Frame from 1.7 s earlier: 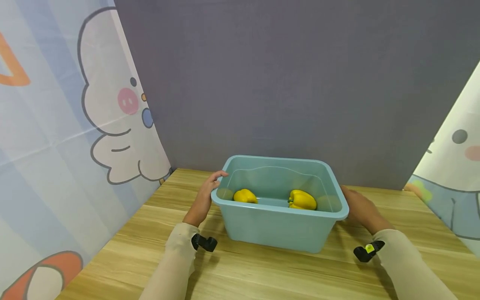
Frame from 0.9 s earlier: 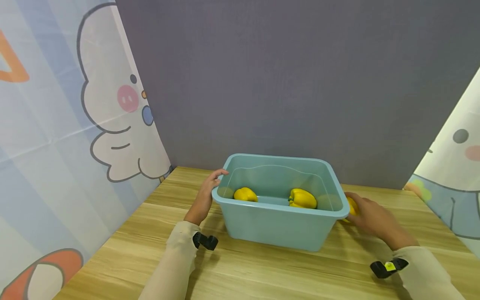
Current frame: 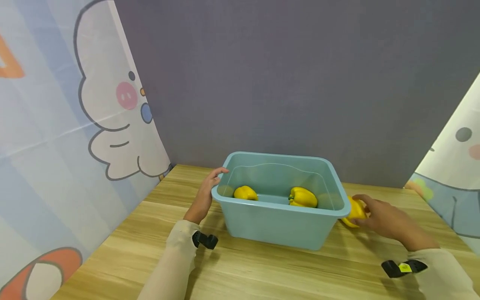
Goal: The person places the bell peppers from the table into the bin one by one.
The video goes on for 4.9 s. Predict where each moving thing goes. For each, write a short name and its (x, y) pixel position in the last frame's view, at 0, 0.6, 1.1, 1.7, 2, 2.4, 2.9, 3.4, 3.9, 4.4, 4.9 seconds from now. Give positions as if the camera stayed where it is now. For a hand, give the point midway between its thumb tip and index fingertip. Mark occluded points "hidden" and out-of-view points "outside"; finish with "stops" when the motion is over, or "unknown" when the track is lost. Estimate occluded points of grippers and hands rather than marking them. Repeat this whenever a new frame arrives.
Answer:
yellow bell pepper: (355, 212) (354, 211) (354, 212) (354, 212) (353, 211) (354, 209) (355, 210) (361, 207) (363, 201) (365, 196) (365, 189)
right hand: (357, 214) (353, 212) (350, 215) (351, 215) (352, 213) (354, 212) (356, 212) (365, 206) (371, 200) (375, 193) (377, 187)

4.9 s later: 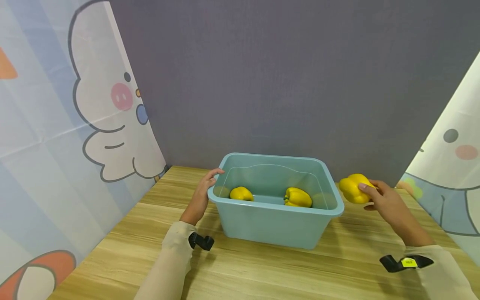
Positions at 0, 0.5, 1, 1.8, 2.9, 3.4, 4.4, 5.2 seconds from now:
yellow bell pepper: (357, 188) (359, 185) (360, 180) (356, 177) (344, 169) (333, 167) (317, 165) (301, 168)
right hand: (369, 187) (372, 182) (372, 179) (368, 177) (354, 167) (342, 161) (317, 158) (300, 163)

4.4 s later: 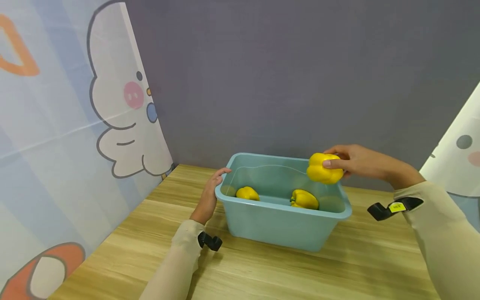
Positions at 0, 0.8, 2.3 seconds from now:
yellow bell pepper: (325, 168) (309, 170) (276, 194)
right hand: (326, 161) (309, 165) unknown

